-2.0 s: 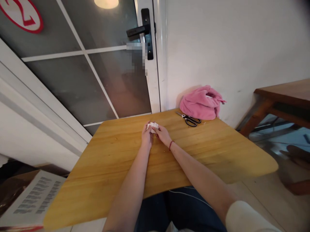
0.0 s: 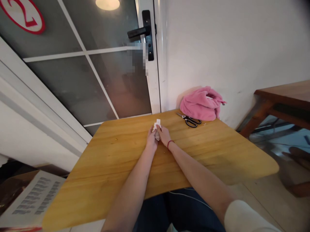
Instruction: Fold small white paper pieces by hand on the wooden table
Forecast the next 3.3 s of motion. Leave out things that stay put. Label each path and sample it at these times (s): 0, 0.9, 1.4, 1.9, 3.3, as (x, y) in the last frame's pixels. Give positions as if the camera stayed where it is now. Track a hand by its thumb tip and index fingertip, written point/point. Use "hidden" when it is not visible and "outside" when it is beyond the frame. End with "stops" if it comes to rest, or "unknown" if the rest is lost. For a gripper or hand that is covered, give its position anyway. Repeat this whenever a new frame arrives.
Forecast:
bunch of small white paper pieces: (157, 128) (153, 127) (153, 130) stops
left hand: (157, 128)/(154, 125) (150, 125)/(152, 127) (151, 126)/(153, 129) (146, 125)/(147, 130) (146, 125)/(149, 130)
right hand: (157, 125)/(155, 130) (157, 127)/(155, 131) (153, 131)/(151, 136) unknown

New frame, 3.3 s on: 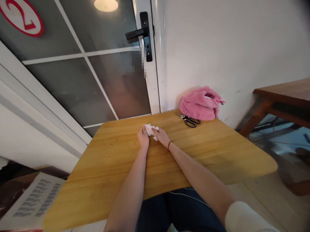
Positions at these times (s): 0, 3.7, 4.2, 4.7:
bunch of small white paper pieces: (150, 130) (153, 130) (152, 129) (162, 131)
left hand: (145, 126)/(149, 130) (152, 128)/(153, 130) (152, 127)/(152, 128) (161, 129)/(162, 130)
right hand: (152, 129)/(153, 135) (155, 127)/(153, 125) (157, 125)/(154, 123) (162, 123)/(162, 123)

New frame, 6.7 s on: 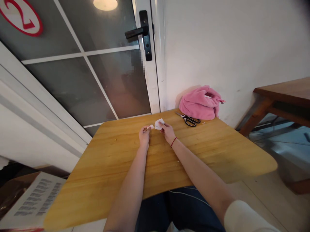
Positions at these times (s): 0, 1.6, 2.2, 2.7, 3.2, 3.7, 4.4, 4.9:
bunch of small white paper pieces: (159, 124) (155, 128) (157, 127) (156, 129) (157, 128) (158, 127) (154, 131) (154, 131)
right hand: (160, 122)/(159, 124) (158, 125)/(154, 125) (158, 125)/(156, 126) (157, 127)/(155, 128) (157, 126)/(156, 126) (160, 125)/(158, 126) (155, 127)/(153, 130) (154, 128)/(152, 128)

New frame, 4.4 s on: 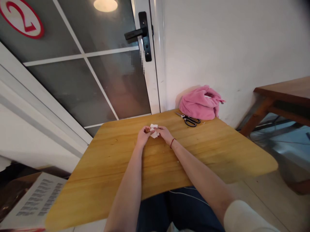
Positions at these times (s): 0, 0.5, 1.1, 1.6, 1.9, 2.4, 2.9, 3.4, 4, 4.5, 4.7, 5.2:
bunch of small white paper pieces: (155, 131) (154, 131) (161, 126) (161, 126) (160, 126) (156, 128) (154, 129) stops
left hand: (154, 131)/(151, 130) (154, 130)/(150, 124) (150, 129)/(148, 124) (149, 129)/(146, 126) (151, 129)/(147, 124) (151, 126)/(152, 125) (153, 132)/(152, 129) (152, 133)/(153, 128) (153, 136)/(156, 126) (154, 130)/(155, 130) (153, 129)/(155, 129) (152, 128)/(153, 127)
right hand: (155, 128)/(154, 130) (154, 128)/(152, 129) (162, 123)/(161, 123) (161, 123)/(160, 123) (161, 123)/(160, 123) (157, 125)/(155, 125) (155, 130)/(155, 131) stops

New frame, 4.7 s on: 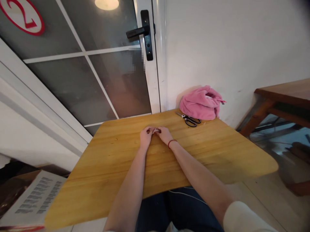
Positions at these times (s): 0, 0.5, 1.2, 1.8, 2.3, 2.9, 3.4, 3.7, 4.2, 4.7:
left hand: (154, 129)/(155, 129) (152, 127)/(154, 126) (145, 125)/(146, 123) (150, 128)/(153, 129) (154, 133)/(154, 129) (154, 132)/(153, 132) (154, 132)/(153, 132) (154, 132)/(154, 131) (154, 133)/(154, 129) (151, 132)/(152, 129)
right hand: (155, 132)/(155, 131) (155, 132)/(155, 132) (155, 132)/(154, 131) (154, 133)/(155, 129) (154, 131)/(154, 130) (155, 128)/(154, 128) (155, 128)/(154, 128) (156, 127)/(154, 127) (156, 126)/(154, 126) (162, 122)/(160, 122)

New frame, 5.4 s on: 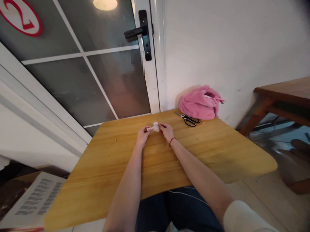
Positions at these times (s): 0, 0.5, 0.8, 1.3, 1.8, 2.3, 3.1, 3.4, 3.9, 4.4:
left hand: (153, 129)/(152, 128) (151, 129)/(148, 127) (154, 133)/(154, 130) (154, 134)/(155, 128) (154, 133)/(154, 129) (155, 130)/(154, 130) (147, 130)/(151, 129) (149, 129)/(152, 128) (154, 130)/(156, 128) (148, 133)/(149, 128)
right hand: (159, 124)/(157, 125) (160, 122)/(156, 126) (157, 124)/(155, 128) (157, 128)/(155, 129) (157, 131)/(154, 130) (156, 133)/(153, 131) stops

